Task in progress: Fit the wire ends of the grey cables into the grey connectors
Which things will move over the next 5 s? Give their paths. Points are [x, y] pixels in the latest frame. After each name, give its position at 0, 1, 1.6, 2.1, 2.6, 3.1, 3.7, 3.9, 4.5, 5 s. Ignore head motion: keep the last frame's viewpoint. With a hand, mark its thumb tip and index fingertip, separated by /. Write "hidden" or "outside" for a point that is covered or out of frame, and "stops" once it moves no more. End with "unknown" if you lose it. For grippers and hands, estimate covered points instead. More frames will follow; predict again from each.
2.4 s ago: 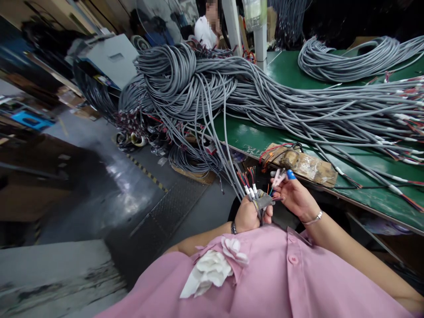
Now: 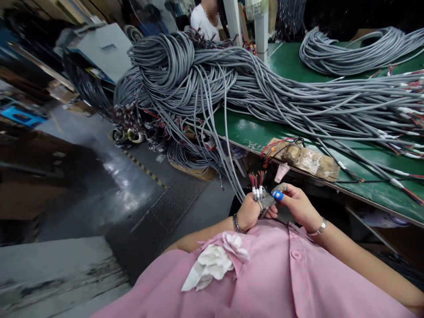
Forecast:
bunch of grey cables with white-sleeved wire ends: [257, 193] [249, 190] [251, 191] [257, 193] [255, 189] [258, 182] stops
left hand: [275, 198]/[275, 207] [265, 191]/[267, 201] [267, 192]/[268, 203] [272, 197]/[270, 207] [273, 197]/[270, 205] [275, 190]/[273, 197] stops
right hand: [274, 195]/[275, 198] [270, 192]/[272, 195] [270, 192]/[273, 195] [270, 193]/[269, 194] [297, 169]/[282, 178] [286, 171]/[280, 178] [290, 164]/[277, 173] [294, 165]/[279, 173] [291, 166]/[279, 172] [295, 165]/[280, 172]

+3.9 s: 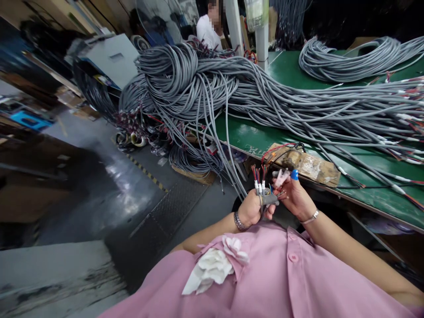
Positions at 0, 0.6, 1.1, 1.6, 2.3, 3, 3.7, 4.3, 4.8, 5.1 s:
bunch of grey cables with white-sleeved wire ends: [260, 188] [257, 189] [258, 190] [256, 188] [255, 193] [255, 190] [256, 198] [264, 206] [255, 198] [257, 200]
left hand: [276, 196]/[275, 203] [275, 194]/[276, 202] [275, 196]/[275, 204] [274, 192]/[276, 199] [274, 196]/[274, 202] [272, 191]/[274, 199] [271, 200]/[271, 212] [279, 212]/[275, 220] [270, 199]/[272, 211] [272, 204]/[272, 214]
right hand: [294, 171]/[279, 179] [291, 172]/[280, 178] [295, 171]/[280, 177] [291, 173]/[279, 179] [295, 171]/[280, 179] [289, 173]/[280, 178] [282, 190]/[278, 197] [272, 203]/[273, 205] [277, 202]/[275, 199] [268, 198]/[272, 202]

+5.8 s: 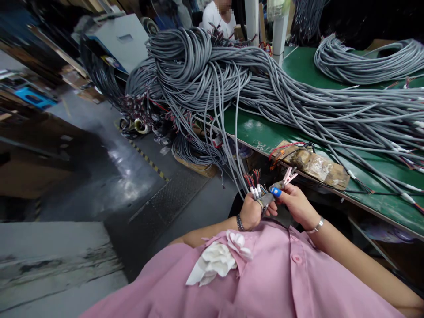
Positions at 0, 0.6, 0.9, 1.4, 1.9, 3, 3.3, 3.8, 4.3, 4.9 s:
bunch of grey cables with white-sleeved wire ends: [256, 192] [253, 189] [256, 191] [256, 191] [253, 188] [267, 185] [264, 189] [266, 183] stops
left hand: [272, 193]/[274, 204] [269, 194]/[272, 203] [273, 195]/[275, 203] [272, 193]/[274, 203] [271, 192]/[272, 199] [285, 194]/[282, 199] [281, 197]/[279, 203] [285, 191]/[284, 197] [284, 195]/[283, 200] [285, 190]/[283, 198]
right hand: [274, 190]/[273, 194] [276, 190]/[279, 197] [276, 191]/[277, 194] [278, 190]/[278, 196] [286, 188]/[282, 192] [304, 171]/[290, 178] [298, 173]/[288, 180] [299, 170]/[289, 175] stops

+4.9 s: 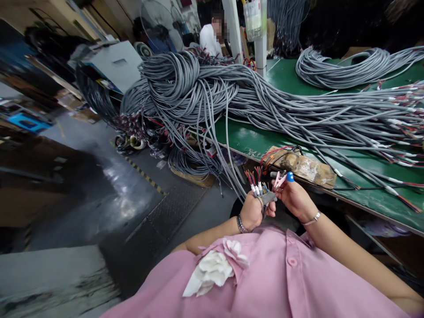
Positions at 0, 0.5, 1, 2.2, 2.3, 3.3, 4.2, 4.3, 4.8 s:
bunch of grey cables with white-sleeved wire ends: [256, 189] [256, 191] [254, 190] [254, 192] [252, 194] [257, 192] [253, 199] stops
left hand: [274, 194]/[275, 201] [274, 195]/[273, 202] [271, 192]/[272, 198] [270, 194]/[272, 200] [268, 195]/[270, 202] [269, 191]/[270, 200] [267, 197]/[269, 207] [270, 199]/[270, 209] [268, 201]/[269, 211]
right hand: [289, 175]/[277, 180] [292, 173]/[279, 179] [288, 176]/[280, 180] [291, 175]/[281, 182] [292, 176]/[281, 184] [287, 173]/[281, 176] [279, 192]/[273, 197] [273, 196]/[271, 199] [280, 188]/[281, 193]

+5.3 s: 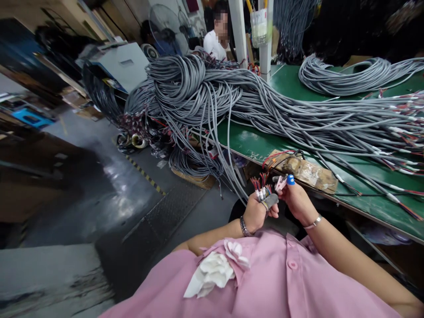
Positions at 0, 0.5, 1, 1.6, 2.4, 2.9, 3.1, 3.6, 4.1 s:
bunch of grey cables with white-sleeved wire ends: [262, 193] [263, 195] [264, 200] [253, 204] [251, 212] [258, 206] stops
left hand: [276, 195]/[276, 205] [277, 197]/[276, 207] [276, 202]/[273, 208] [267, 204]/[271, 208] [260, 222]/[267, 218] [272, 208]/[278, 209] [276, 208]/[278, 218] [279, 214]/[275, 220] [276, 211]/[272, 216]
right hand: [289, 179]/[280, 187] [295, 177]/[281, 185] [313, 193]/[292, 195] [302, 205]/[285, 207] [279, 211]/[278, 204] [274, 213]/[272, 215] [277, 212]/[277, 213] [276, 205]/[279, 209] [273, 207]/[274, 206]

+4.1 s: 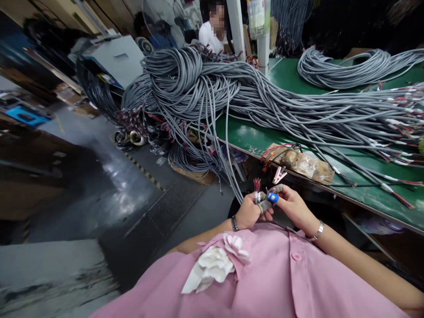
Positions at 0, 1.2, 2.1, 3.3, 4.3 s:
bunch of grey cables with white-sleeved wire ends: [258, 197] [251, 197] [250, 194] [250, 193] [255, 198]
left hand: [274, 201]/[270, 206] [266, 198]/[265, 204] [264, 193]/[265, 199] [264, 194]/[263, 200] [271, 202]/[266, 210]
right hand: [271, 197]/[272, 196] [272, 192]/[273, 197] [271, 195]/[272, 197] [270, 199]/[273, 202] [285, 189]/[280, 190]

